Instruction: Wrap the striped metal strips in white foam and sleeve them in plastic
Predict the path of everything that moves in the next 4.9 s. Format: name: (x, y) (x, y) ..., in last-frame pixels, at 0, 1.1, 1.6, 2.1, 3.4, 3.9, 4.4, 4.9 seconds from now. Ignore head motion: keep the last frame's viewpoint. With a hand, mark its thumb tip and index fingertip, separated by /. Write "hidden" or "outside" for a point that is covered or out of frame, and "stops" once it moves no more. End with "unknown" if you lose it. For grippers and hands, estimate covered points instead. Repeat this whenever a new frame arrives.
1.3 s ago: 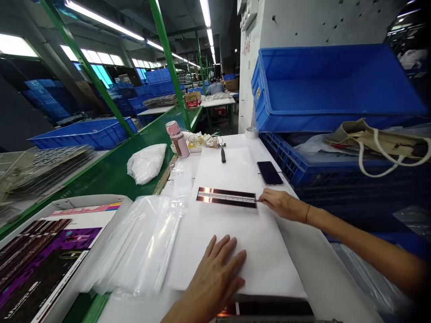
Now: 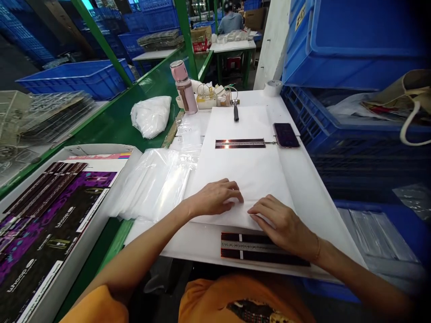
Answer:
dark striped metal strip: (240, 144) (240, 144) hidden hidden hidden hidden (239, 171) (238, 170)
white foam sheet: (242, 166) (242, 165) (245, 161) (240, 128) (240, 144) (239, 176) (239, 171) (242, 162)
left hand: (234, 204)/(243, 204) (237, 202)/(244, 198) (237, 121)/(233, 124) (235, 86)/(232, 87) (233, 141)/(233, 137) (219, 175)/(228, 174) (200, 170)/(202, 171) (212, 160)/(219, 153)
right hand: (256, 216)/(250, 218) (241, 207)/(240, 213) unknown

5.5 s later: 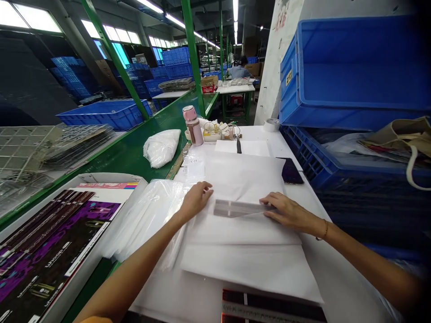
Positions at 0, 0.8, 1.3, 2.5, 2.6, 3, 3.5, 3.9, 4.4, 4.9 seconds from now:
dark striped metal strip: (241, 209) (241, 209) (240, 210) (251, 213) (251, 215) (248, 222) hidden hidden hidden hidden
white foam sheet: (242, 199) (242, 198) (243, 200) (251, 211) (251, 213) (248, 222) (249, 218) (247, 211) (253, 227) (250, 220)
left hand: (214, 191)/(214, 190) (213, 187)/(206, 188) (210, 185)/(208, 183) (233, 221)/(241, 203) (235, 224)/(241, 205) (217, 219)/(221, 217) (231, 231)/(231, 213) (222, 206)/(227, 204) (232, 238)/(234, 219) (233, 221)/(232, 211)
right hand: (266, 211)/(260, 204) (268, 205)/(259, 209) (273, 207)/(260, 208) (273, 223)/(266, 210) (272, 224)/(265, 213) (275, 217)/(275, 224) (279, 231)/(273, 227) (274, 211)/(268, 210) (285, 236)/(283, 240) (274, 231)/(269, 218)

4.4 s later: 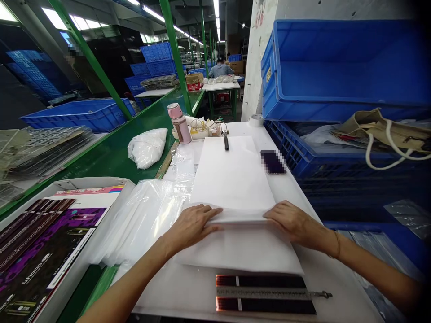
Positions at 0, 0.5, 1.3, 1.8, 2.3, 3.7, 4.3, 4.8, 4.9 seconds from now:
white foam sheet: (241, 215) (238, 210) (225, 198) (250, 265) (239, 259) (249, 261) (264, 279) (265, 280) (262, 277)
clear plastic sleeve: hidden hidden hidden hidden hidden (147, 235) (205, 218) (217, 214) (223, 211)
left hand: (222, 227)/(223, 210) (222, 212)/(221, 203) (221, 204)/(221, 187) (207, 196)/(222, 190) (228, 214)/(241, 205) (154, 224)/(158, 225) (213, 197)/(218, 199) (222, 195)/(227, 197) (227, 197)/(231, 196)
right hand: (269, 220)/(268, 224) (260, 217)/(255, 206) (243, 200)/(235, 199) (248, 248)/(245, 257) (244, 235)/(238, 233) (248, 237)/(243, 249) (260, 250)/(250, 254) (258, 247)/(250, 254) (254, 244)/(247, 253)

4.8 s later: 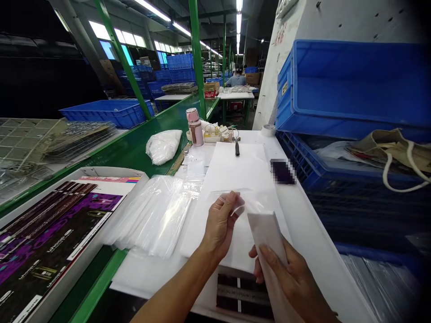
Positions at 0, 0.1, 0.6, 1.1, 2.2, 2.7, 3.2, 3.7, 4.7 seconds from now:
dark striped metal strip: (251, 296) (251, 296) (251, 296) (251, 296) (261, 301) (254, 216) (239, 177) stops
white foam sheet: (273, 265) (269, 262) (252, 244) (294, 219) (326, 261) stops
white foam sheet: (237, 179) (237, 179) (237, 179) (237, 179) (237, 179) (237, 179) (237, 179) (237, 179) (237, 203)
clear plastic sleeve: (232, 205) (238, 202) (249, 237) (295, 219) (324, 260) stops
left hand: (233, 194)/(238, 196) (238, 196)/(242, 196) (232, 188)/(231, 187) (301, 253)/(296, 248) (244, 238)/(247, 237) (240, 238)/(244, 237) (236, 236)/(243, 238) (236, 246)/(246, 241) (233, 239)/(240, 239)
right hand: (264, 246)/(255, 254) (261, 243)/(253, 252) (266, 290)/(256, 281) (303, 272)/(290, 254) outside (304, 220)/(302, 221) (266, 176)/(268, 177) (265, 178)/(267, 178) (239, 259)/(239, 268)

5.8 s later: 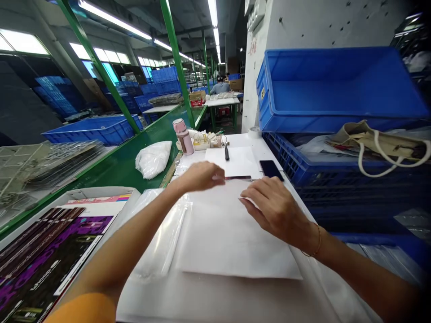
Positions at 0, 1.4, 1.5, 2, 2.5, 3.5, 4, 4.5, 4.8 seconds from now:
dark striped metal strip: (232, 178) hidden hidden hidden (238, 230) hidden hidden hidden hidden
white foam sheet: (232, 202) (232, 176) (231, 178) (233, 237) (238, 229) (241, 237) (241, 232) (239, 216) (242, 220)
left hand: (223, 182)/(223, 183) (223, 179)/(226, 175) (220, 179)/(225, 176) (207, 239)/(214, 237) (223, 240)/(224, 224) (222, 246)/(225, 231) (226, 243)/(227, 224) (220, 210)/(223, 207) (227, 230)/(225, 214)
right hand: (245, 200)/(245, 203) (245, 176)/(240, 177) (246, 177)/(241, 179) (270, 237)/(263, 244) (263, 237)/(252, 227) (271, 241)/(266, 244) (270, 242)/(261, 234) (260, 216)/(254, 209) (267, 223)/(265, 226)

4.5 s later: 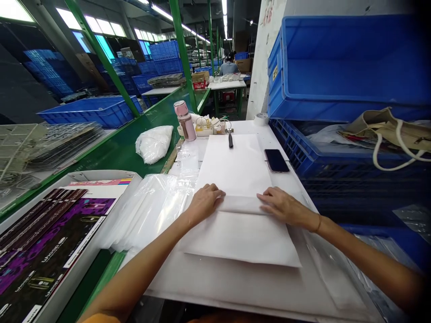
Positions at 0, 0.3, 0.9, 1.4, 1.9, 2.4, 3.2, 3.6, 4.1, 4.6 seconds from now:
white foam sheet: (240, 204) (244, 209) (232, 193) (249, 251) (237, 249) (255, 243) (248, 255) (263, 255) (258, 253) (255, 249)
clear plastic sleeve: hidden hidden hidden hidden hidden (164, 214) (178, 220) (213, 207) (218, 194) (229, 197)
left hand: (222, 198)/(225, 195) (229, 217)/(227, 201) (225, 198)/(225, 185) (212, 201)/(226, 194) (218, 216)/(232, 204) (175, 214)/(163, 217) (182, 212)/(185, 208) (211, 191)/(212, 194) (224, 189)/(228, 187) (230, 191)/(227, 182)
right hand: (262, 205)/(257, 198) (270, 212)/(267, 214) (249, 196)/(242, 198) (247, 261)/(246, 267) (235, 243)/(234, 224) (248, 236)/(241, 239) (238, 238)/(233, 239) (255, 240)/(249, 240) (249, 235)/(243, 235) (245, 231)/(238, 230)

